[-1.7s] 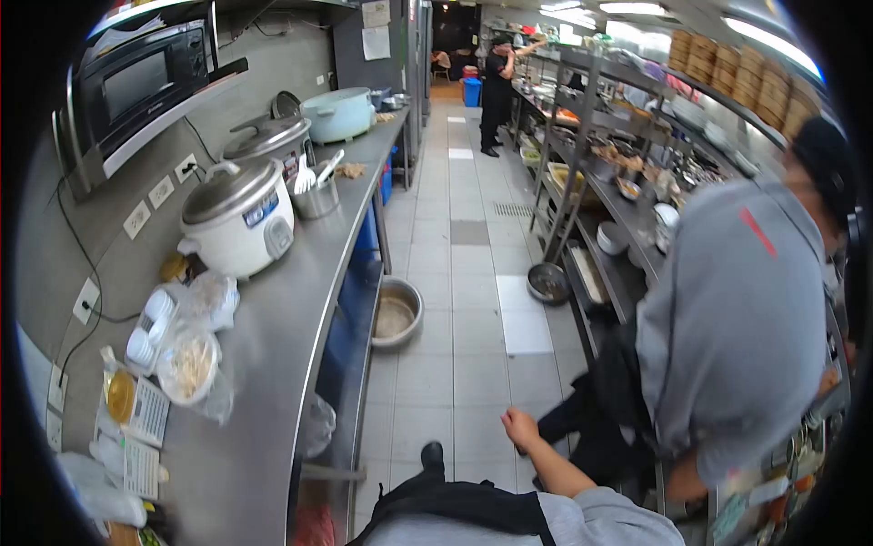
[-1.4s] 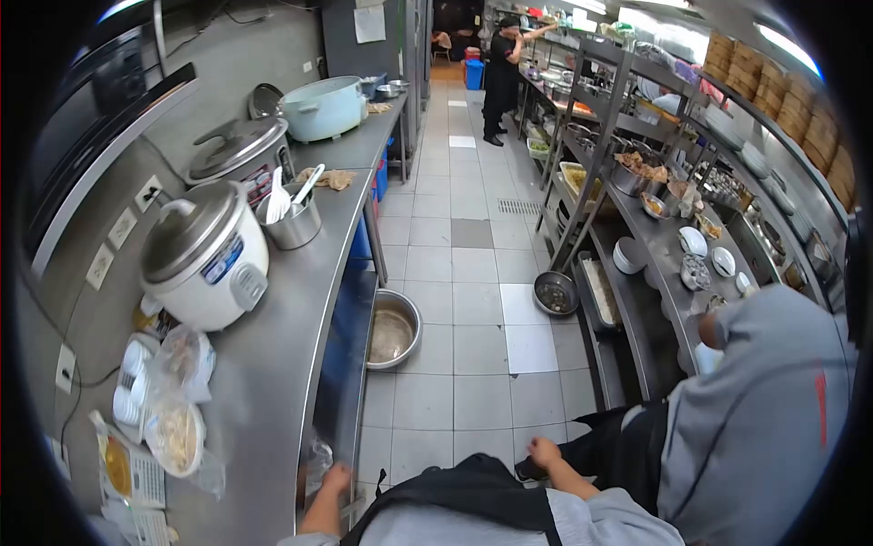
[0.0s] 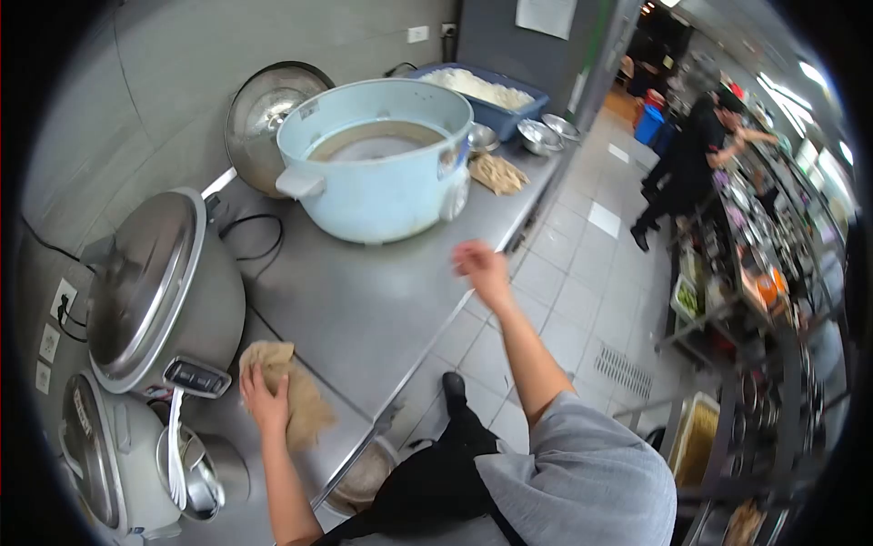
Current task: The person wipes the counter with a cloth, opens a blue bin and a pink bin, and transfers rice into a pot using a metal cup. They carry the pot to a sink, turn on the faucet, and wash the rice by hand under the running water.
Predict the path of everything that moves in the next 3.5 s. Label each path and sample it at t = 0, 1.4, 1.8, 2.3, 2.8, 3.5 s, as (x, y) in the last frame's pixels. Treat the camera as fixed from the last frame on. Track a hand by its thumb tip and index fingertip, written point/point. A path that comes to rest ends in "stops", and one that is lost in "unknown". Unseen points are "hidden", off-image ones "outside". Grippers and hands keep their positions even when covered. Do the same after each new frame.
tan cloth: (286, 390) (249, 531) stops
crumpled tan cloth: (498, 173) (498, 173) (498, 173) (498, 173) (498, 173) (438, 279)
large grey rice cooker with steel lid: (164, 298) (163, 309) (165, 308) (191, 302) (199, 295) (199, 295)
white slotted rice paddle: (176, 453) (176, 453) (176, 453) (192, 481) (203, 486) (145, 485)
left hand: (280, 381)/(260, 366) (146, 511)/(143, 512) (114, 434)/(112, 429) (169, 492)/(157, 489) (184, 467)/(171, 464) (133, 454)/(133, 470)
right hand: (459, 257)/(456, 254) (212, 187)/(217, 202) (223, 223)/(227, 216) (261, 216)/(255, 215) (297, 257)/(298, 251) (399, 299)/(399, 274)

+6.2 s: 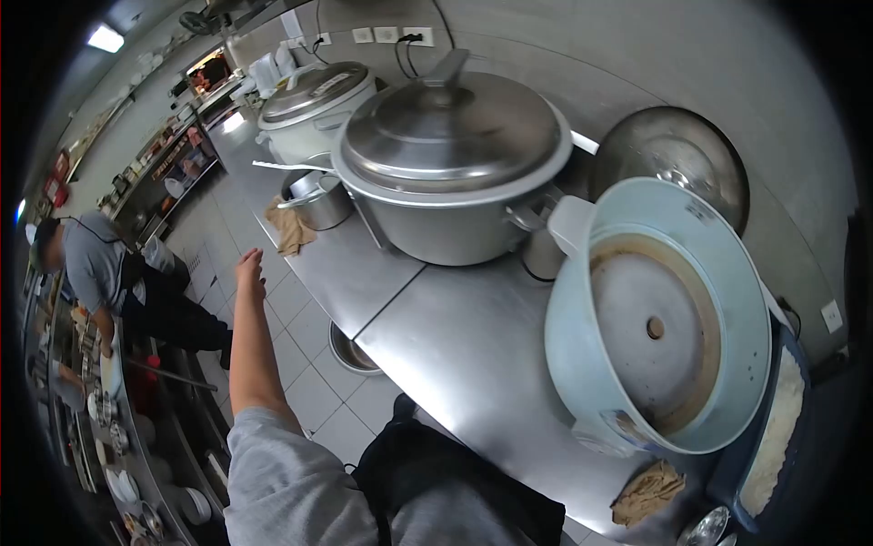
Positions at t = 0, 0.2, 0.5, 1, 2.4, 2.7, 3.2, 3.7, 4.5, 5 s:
tan cloth: (289, 228) (289, 228) (295, 230) (317, 263) (361, 265) stops
blue plastic rice bin: hidden hidden hidden hidden hidden hidden (463, 424) (429, 447) (438, 443) (438, 443)
blue plastic bin lid: hidden hidden hidden hidden hidden hidden (459, 413) (431, 436) (400, 440) (319, 435)
metal cup: hidden hidden hidden hidden hidden hidden hidden (431, 446) (476, 517) (460, 476)

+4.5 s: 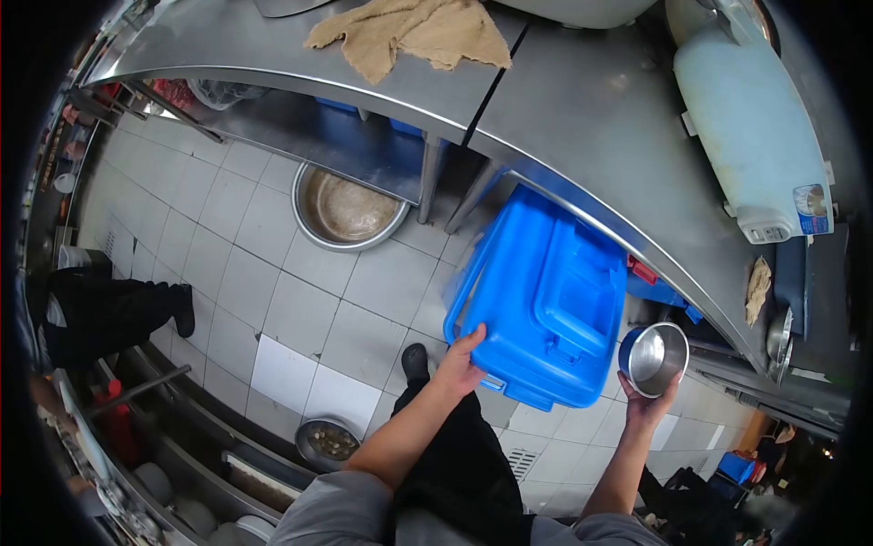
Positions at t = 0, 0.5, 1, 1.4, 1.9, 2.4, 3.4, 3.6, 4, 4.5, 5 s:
blue plastic rice bin: (525, 311) (525, 311) (525, 311) (525, 311) (525, 311) (525, 311) (525, 311) (525, 311) (535, 310) (568, 254) (568, 254)
blue plastic bin lid: (543, 298) (404, 355) (330, 386) (364, 372) (497, 350) (549, 320) (519, 324) (515, 329) (537, 302) (572, 251) (572, 251)
metal cup: (653, 359) (581, 323) (546, 262) (556, 328) (600, 381) (605, 375) (608, 338) (603, 347) (627, 361) (660, 361) (640, 371)
left hand: (474, 327)/(493, 321) (284, 476)/(268, 443) (272, 449)/(268, 448) (257, 483)/(265, 466) (383, 387)/(395, 380) (454, 320)/(441, 333) (456, 325)/(444, 315) (455, 330)/(438, 313) (478, 292)/(468, 249) (425, 275)/(405, 222) (616, 318)/(607, 305)
right hand: (683, 374)/(669, 358) (595, 341)/(604, 327) (541, 280)/(558, 250) (556, 346)/(589, 322) (599, 397)/(631, 382) (615, 389)/(631, 379) (612, 336)/(604, 328) (611, 345)/(600, 338) (637, 356)/(632, 365) (675, 366)/(665, 369) (661, 383)/(649, 379)

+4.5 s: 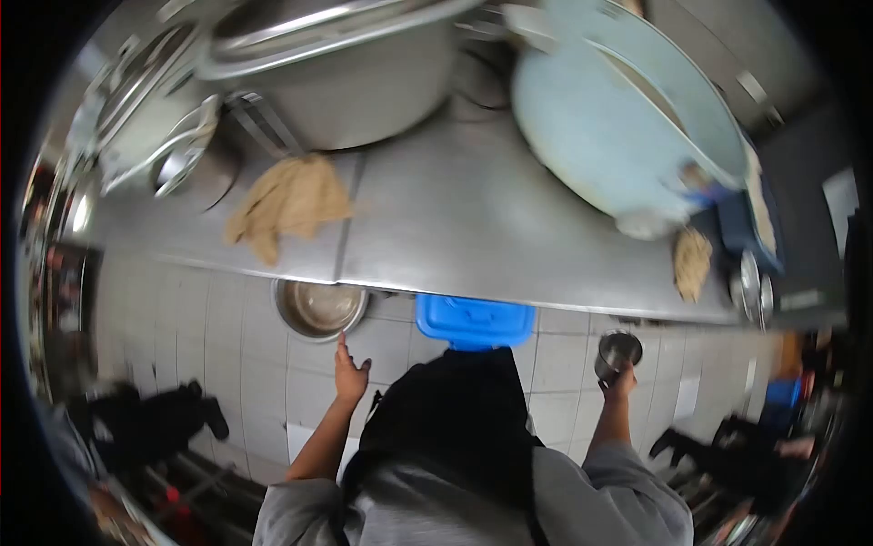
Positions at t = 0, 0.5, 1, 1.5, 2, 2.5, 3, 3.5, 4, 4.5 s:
metal cup: (618, 356) (611, 368) (631, 384) (629, 393) (639, 378) (640, 406) (651, 394) (570, 349) (539, 346) (572, 367)
pink plastic bin lid: hidden hidden hidden hidden (569, 337) (575, 357) (584, 362) (429, 415) (412, 492) (430, 520)
left hand: (369, 363)/(342, 333) (540, 345)/(533, 334) (578, 278)/(577, 275) (583, 288)/(584, 283) (552, 382)/(548, 373) (524, 398)/(527, 398) (538, 385)/(539, 374) (409, 512)/(408, 503) (399, 526)/(396, 523) outside/(406, 535)
right hand: (627, 360)/(623, 363) (624, 375)/(616, 373) (642, 387)/(640, 381) (641, 397)/(639, 393) (650, 386)/(647, 381) (648, 416)/(648, 411) (662, 403)/(657, 399) (580, 356)/(587, 339) (543, 354)/(551, 331) (589, 371)/(580, 354)

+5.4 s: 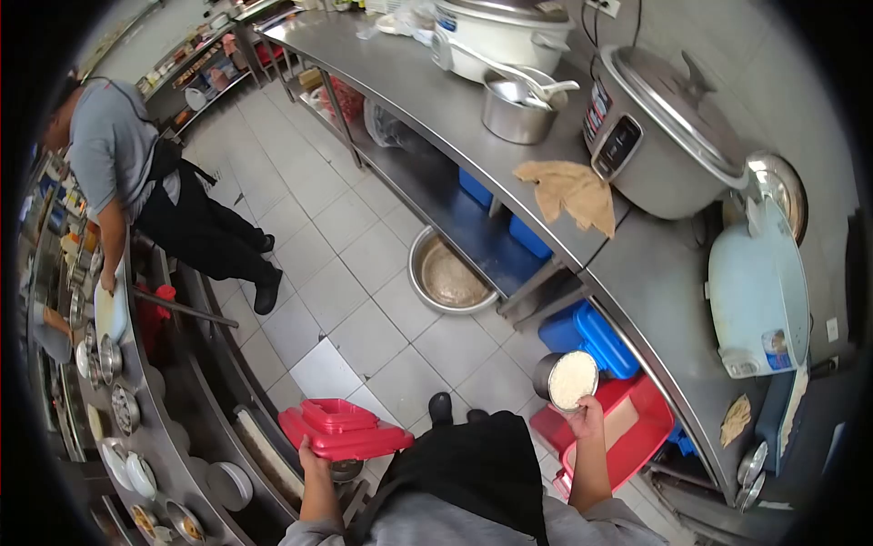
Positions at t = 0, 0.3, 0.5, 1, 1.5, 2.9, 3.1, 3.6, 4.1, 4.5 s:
metal cup: (566, 379) (567, 369) (568, 372) (556, 377) (518, 348) (589, 456) (608, 464) (620, 433) (587, 452) (612, 456)
pink plastic bin lid: (344, 430) (333, 430) (331, 433) (335, 444) (337, 449) (356, 413) (366, 413) (433, 452) (440, 453) (432, 456)
left hand: (304, 433)/(310, 426) (294, 430)/(300, 423) (291, 436)/(297, 430) (294, 447)/(300, 445) (291, 449)/(299, 446) (315, 397)/(326, 397) (321, 401)/(330, 401) (408, 435)/(392, 433) (412, 436)/(403, 434) (398, 442)/(405, 440)
right hand: (581, 401)/(573, 380) (581, 392)/(575, 369) (581, 395)/(576, 372) (569, 400)/(563, 378) (530, 364)/(546, 344) (595, 465)/(602, 469) (601, 469)/(621, 465) (616, 441)/(621, 426) (594, 462)/(595, 451) (616, 472)/(623, 456)

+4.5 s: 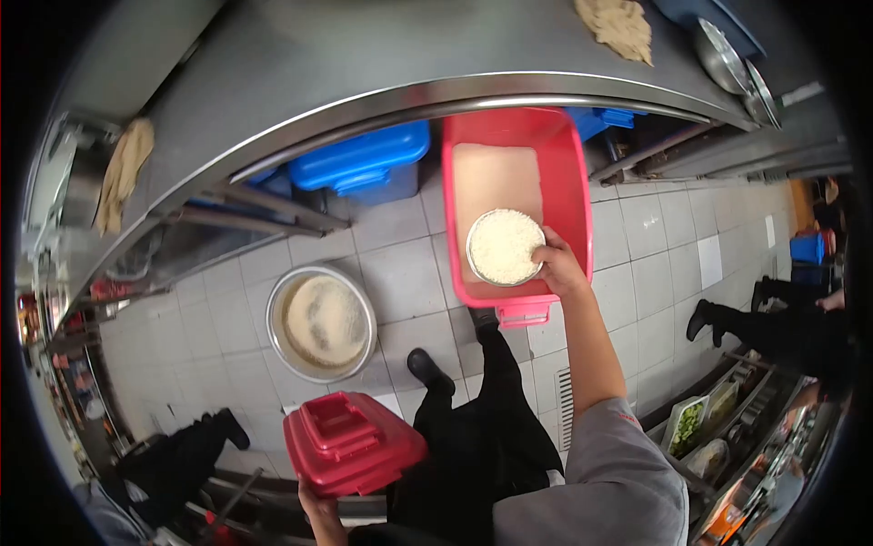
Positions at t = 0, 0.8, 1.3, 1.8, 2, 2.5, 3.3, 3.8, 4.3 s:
metal cup: (505, 247) (157, 339) (515, 212) (485, 246) (514, 238) (400, 258) (275, 256) (524, 207) (510, 236)
pink plastic bin lid: (353, 442) (349, 465) (369, 446) (398, 438) (397, 439) (362, 453) (368, 459) (399, 430) (403, 418)
left hand: (303, 471)/(313, 459) (311, 492)/(318, 481) (323, 479)/(332, 471) (343, 473)/(354, 469) (340, 475)/(353, 469) (325, 486)/(335, 474) (332, 493)/(341, 481) (347, 465)/(359, 457) (353, 454)/(366, 443)
right hand: (533, 258)/(524, 226) (196, 368)/(165, 376) (521, 218)/(532, 186) (502, 247)/(494, 226) (533, 237)/(523, 223) (434, 270)/(413, 215) (310, 286)/(294, 236) (519, 228)/(509, 207) (531, 235)/(519, 217)

